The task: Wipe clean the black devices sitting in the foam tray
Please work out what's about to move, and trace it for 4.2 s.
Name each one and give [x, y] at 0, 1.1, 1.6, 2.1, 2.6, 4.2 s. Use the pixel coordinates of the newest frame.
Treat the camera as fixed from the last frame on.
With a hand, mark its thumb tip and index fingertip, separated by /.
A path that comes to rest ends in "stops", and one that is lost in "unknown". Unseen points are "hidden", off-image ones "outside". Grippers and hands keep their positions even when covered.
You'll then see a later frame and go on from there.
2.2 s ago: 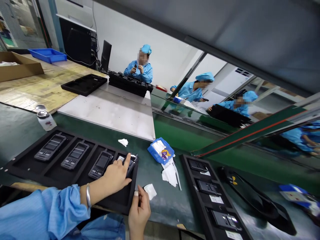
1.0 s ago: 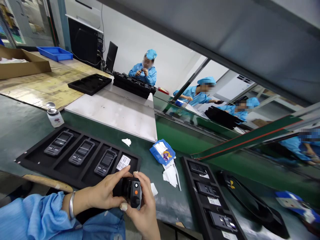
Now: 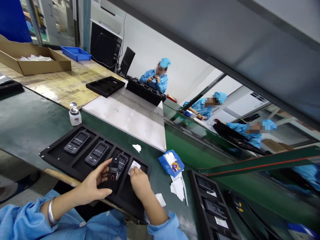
black handheld device: [114, 173] [113, 177] [129, 182] [142, 177] [135, 171] [135, 171]
small white wiping cloth: [161, 199] [161, 199] [161, 199] [161, 199] hidden [124, 186]
left hand: [110, 189]/[112, 161] [110, 190]/[115, 166] [122, 199]/[127, 169] [118, 192]/[125, 180] [113, 200]/[122, 190] [126, 183]/[125, 175]
right hand: [134, 176]/[132, 174] [138, 180]/[135, 178] [137, 187]/[142, 170] [139, 173]/[151, 166] [149, 181]/[155, 178] [129, 190]/[126, 181]

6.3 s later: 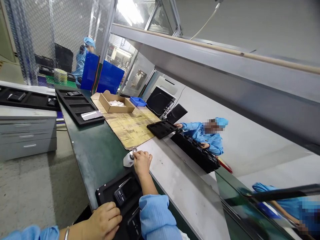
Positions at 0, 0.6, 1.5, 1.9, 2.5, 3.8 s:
small white wiping cloth: [134, 153] [137, 186] [125, 184] [124, 198] [132, 183] [149, 212]
left hand: [117, 223]/[124, 218] [115, 222]/[124, 209] [115, 223]/[123, 210] [116, 220]/[123, 210] [116, 221]/[123, 209] outside
right hand: [135, 156]/[132, 155] [142, 188]/[138, 183] [131, 188]/[126, 183] [130, 204]/[123, 197] [137, 186]/[132, 182] [153, 217]/[147, 211]

